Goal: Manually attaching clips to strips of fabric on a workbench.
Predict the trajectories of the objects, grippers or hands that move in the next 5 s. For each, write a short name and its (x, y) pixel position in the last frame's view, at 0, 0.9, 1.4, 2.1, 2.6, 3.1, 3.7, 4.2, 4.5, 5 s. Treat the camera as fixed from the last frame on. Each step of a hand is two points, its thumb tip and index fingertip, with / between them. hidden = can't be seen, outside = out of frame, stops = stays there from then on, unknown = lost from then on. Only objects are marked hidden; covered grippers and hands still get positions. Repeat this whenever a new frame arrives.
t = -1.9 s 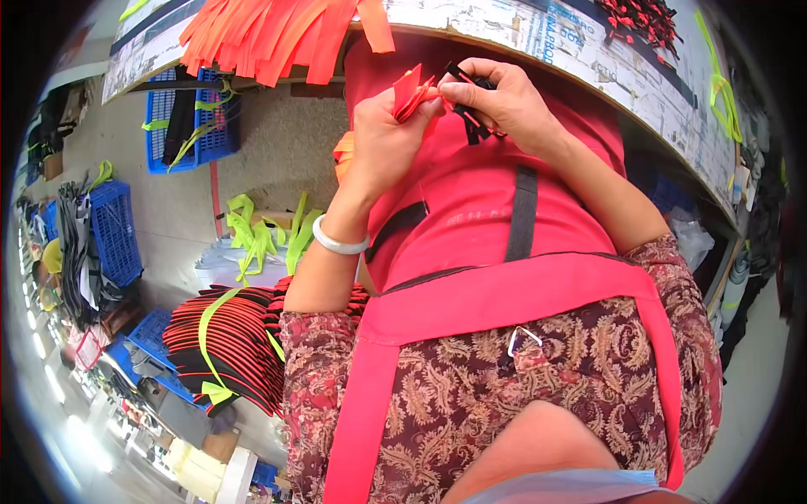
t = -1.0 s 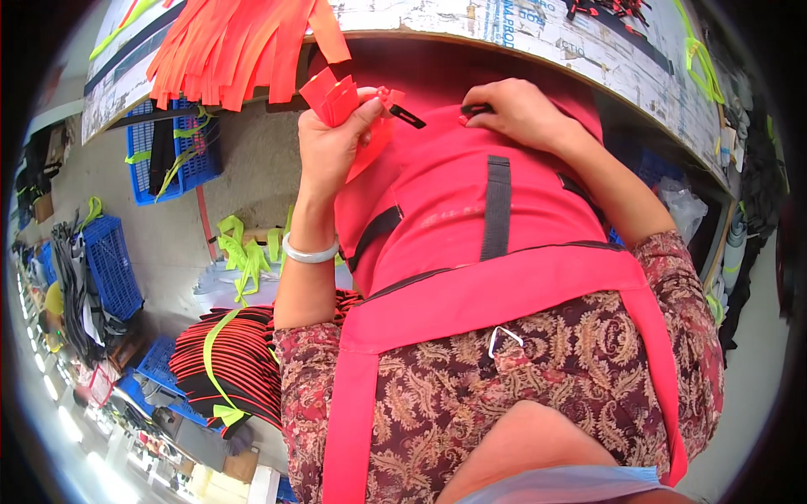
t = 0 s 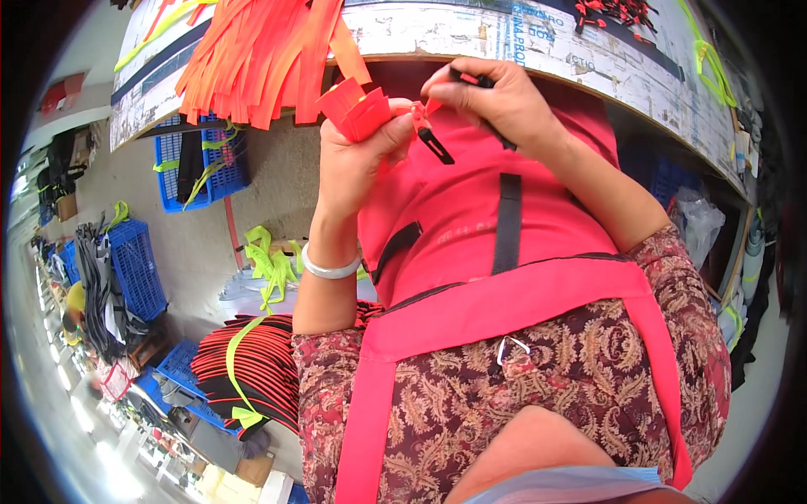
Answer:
bundle of orange fabric strips: (356, 111) (348, 119) (359, 121) (385, 134) (392, 118) (399, 119) (394, 124) (398, 123) (390, 103) (393, 150)
bunch of black and red clips: (477, 83) (461, 108) (461, 111) (460, 126) (463, 116) (468, 116) (465, 121) (462, 117) (468, 102) (489, 56)
black clip with red tip: (434, 144) (425, 159) (432, 164) (433, 156) (439, 148) (440, 145) (431, 150) (439, 153) (438, 144) (445, 101)
orange fabric strip: (425, 110) (409, 131) (416, 140) (408, 131) (408, 120) (416, 123) (411, 126) (418, 120) (418, 114) (490, 107)
left hand: (406, 115)/(412, 105) (395, 132)/(404, 123) (403, 139)/(409, 130) (417, 138)/(421, 134) (422, 127)/(427, 110) (421, 122)/(430, 111) (416, 125)/(425, 116) (422, 127)/(427, 113) (428, 120)/(432, 114) (468, 71)/(478, 71)
right hand: (435, 89)/(428, 91) (426, 133)/(430, 132) (432, 139)/(435, 138) (426, 145)/(423, 125) (428, 132)/(431, 112) (429, 133)/(432, 115) (427, 138)/(432, 119) (426, 125)/(430, 111) (434, 115)/(437, 111) (475, 59)/(487, 62)

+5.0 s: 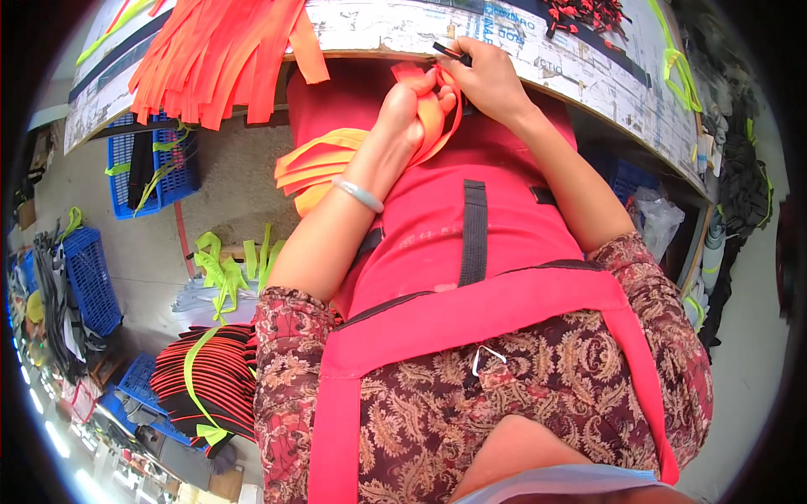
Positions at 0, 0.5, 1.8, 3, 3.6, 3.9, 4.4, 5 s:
bundle of orange fabric strips: (347, 151) (341, 149) (322, 72) (225, 132) (341, 107) (307, 109) (327, 111) (334, 110)
bunch of black and red clips: (454, 54) (438, 47) (423, 168) outside (391, 100) (418, 74) (415, 114) (408, 159)
black clip with red tip: (404, 100) (410, 68) (391, 116) hidden (302, 0) stops
orange fabric strip: (451, 107) (444, 107) (402, 98) (308, 9) (291, 56) stops
black clip with red tip: hidden hidden hidden hidden hidden (396, 68) (386, 111) (391, 119)
orange fabric strip: hidden hidden hidden hidden hidden (349, 130) (359, 147) (361, 161)
left hand: (430, 69)/(441, 70) (433, 68)/(438, 67) (384, 70)/(386, 70) (271, 113)/(277, 103) (388, 134)/(380, 119) (326, 101)/(352, 104) (364, 119)/(366, 117) (373, 116)/(374, 105)
right hand: (440, 57)/(451, 60) (428, 50)/(441, 51) (420, 148)/(394, 149) outside (361, 110)/(356, 90) (384, 95)/(388, 87) (382, 119)/(384, 113) (370, 132)/(375, 128)

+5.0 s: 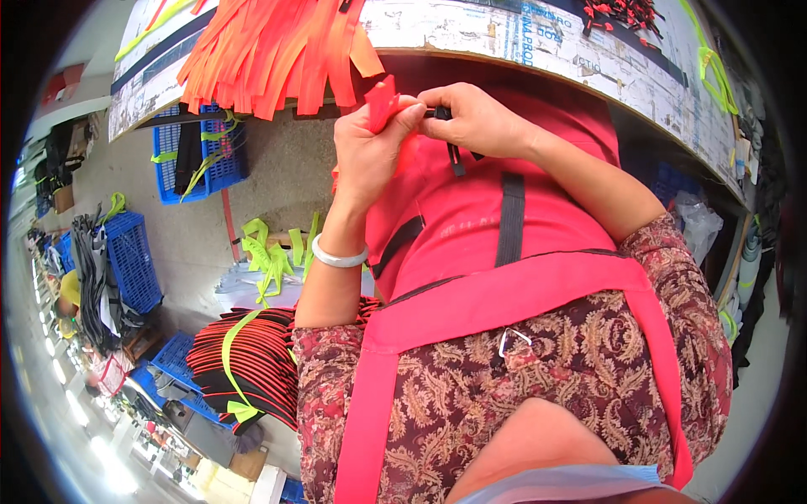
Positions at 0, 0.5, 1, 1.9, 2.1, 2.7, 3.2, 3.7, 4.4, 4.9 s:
bundle of orange fabric strips: (382, 103) (341, 121) (360, 126) (371, 117) (385, 119) (381, 119) (359, 108) (359, 113) (370, 116) (357, 112)
bunch of black and red clips: (453, 151) (484, 129) (475, 118) (477, 118) (474, 119) (476, 113) (475, 104) (473, 106) (472, 109) (475, 100)
black clip with red tip: (436, 113) (409, 108) (422, 113) (443, 144) (447, 139) (437, 132) (424, 142) (428, 149) (436, 162) (434, 148)
orange fabric strip: (409, 151) (391, 147) (405, 151) (422, 134) (422, 141) (419, 143) (423, 110) (424, 118) (429, 135) (423, 113)
left hand: (419, 110)/(419, 100) (390, 107)/(393, 104) (406, 116)/(406, 112) (413, 122)/(417, 110) (418, 122)/(424, 112) (417, 124)/(423, 117) (400, 113)/(410, 108) (403, 121)/(412, 116) (411, 129)/(420, 124) (398, 119)/(413, 115)
right hand: (417, 125)/(421, 121) (442, 114)/(422, 118) (437, 88)/(419, 97) (435, 111)/(430, 111) (434, 109)/(425, 111) (433, 113)/(441, 113) (432, 112)/(429, 114) (432, 127)/(438, 128) (443, 137)/(449, 136) (432, 118)/(433, 118)

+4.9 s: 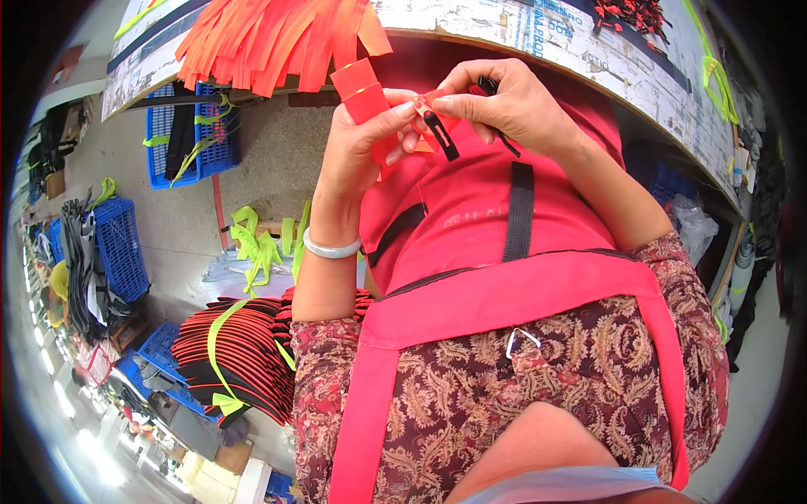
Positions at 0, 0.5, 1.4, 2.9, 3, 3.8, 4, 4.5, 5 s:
bundle of orange fabric strips: (361, 93) (369, 100) (373, 96) (409, 130) (408, 132) (411, 114) (418, 124) (412, 109) (414, 98)
bunch of black and red clips: (487, 88) (486, 98) (485, 95) (483, 119) (480, 123) (487, 113) (486, 110) (494, 113) (490, 101)
black clip with red tip: (440, 135) (443, 142) (440, 146) (430, 147) (425, 146) (446, 143) (447, 141) (443, 141) (448, 130)
orange fabric strip: (431, 98) (434, 112) (433, 115) (428, 113) (430, 118) (432, 110) (436, 109) (432, 111) (435, 102)
left hand: (404, 103)/(419, 100) (412, 112)/(422, 104) (417, 111)/(426, 108) (432, 124)/(443, 116) (429, 122)/(442, 113) (436, 121)/(440, 114) (442, 123)/(447, 113) (441, 113)/(444, 113) (443, 107)/(448, 98)
right hand: (441, 103)/(441, 104) (449, 119)/(455, 121) (444, 115)/(458, 122) (438, 126)/(437, 112) (437, 131)/(435, 115) (443, 119)/(442, 105) (446, 117)/(445, 103) (446, 118)/(447, 104) (448, 109)/(449, 96)

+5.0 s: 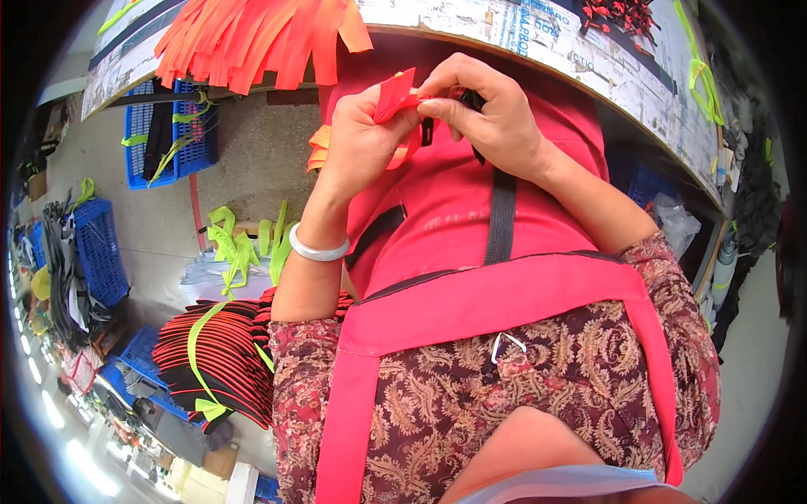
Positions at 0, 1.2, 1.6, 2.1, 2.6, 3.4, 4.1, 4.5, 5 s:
bundle of orange fabric strips: (393, 97) (374, 133) (364, 142) (407, 47) (399, 50) (361, 31) (342, 89) (371, 104) (381, 108)
bunch of black and red clips: (472, 101) (507, 53) (495, 61) (515, 72) (509, 78) (469, 107) (413, 47) (450, 57) (447, 71)
black clip with red tip: (427, 130) (472, 68) (468, 84) (451, 84) (457, 90) hidden hidden hidden hidden
orange fabric strip: (415, 101) (483, 94) (475, 106) (467, 96) (450, 102) (441, 67) (322, 38) stops
orange fabric strip: hidden hidden hidden hidden hidden hidden hidden (393, 85) (399, 140)
left hand: (423, 106)/(428, 97) (473, 62)/(484, 60) (469, 66)/(480, 61) (453, 52)/(455, 51) (446, 61)/(447, 61) (426, 39)/(429, 35) (380, 92)/(384, 90) (378, 89)/(405, 90) (394, 93)/(406, 110)
right hand: (428, 108)/(429, 95) (485, 40)/(493, 46) (469, 52)/(483, 53) (476, 61)/(470, 68) (462, 72)/(462, 71) (434, 106)/(434, 91) (368, 61)/(358, 55) (406, 67)/(403, 68) (410, 83)/(411, 86)

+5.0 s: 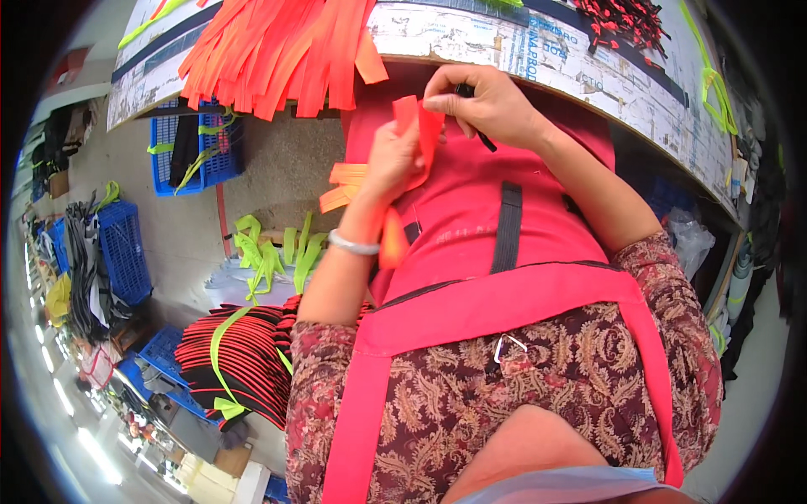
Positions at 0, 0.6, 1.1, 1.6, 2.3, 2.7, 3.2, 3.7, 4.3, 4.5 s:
bundle of orange fabric strips: (406, 126) (371, 178) (392, 169) (390, 101) (390, 120) (412, 128) (438, 143) (414, 139) (411, 142) (425, 146)
bunch of black and red clips: (467, 93) (463, 131) (475, 150) (486, 169) (480, 119) (477, 128) (480, 126) (487, 132) (496, 113) (489, 131)
orange fabric strip: (422, 157) (416, 230) (413, 238) (425, 188) (424, 153) (433, 163) (440, 201) (422, 203) stops
black clip with red tip: hidden hidden hidden hidden hidden hidden (481, 141) (449, 133) (447, 133) (458, 139)
left hand: (418, 112)/(429, 128) (454, 137)/(461, 139) (493, 161)/(488, 137) (414, 98)/(424, 87) (431, 128)/(433, 121) (437, 133)/(435, 131) (468, 154)/(469, 152) (448, 150)/(450, 148) (449, 153)/(450, 151) (457, 159)/(456, 157)
right hand: (432, 105)/(433, 107) (435, 144)/(423, 132) (426, 235)/(419, 232) (460, 208)/(459, 185) (447, 121)/(453, 128) (451, 140)/(456, 146) (447, 86)/(445, 104) (459, 95)/(452, 124) (474, 90)/(465, 121) (457, 103)/(446, 125)

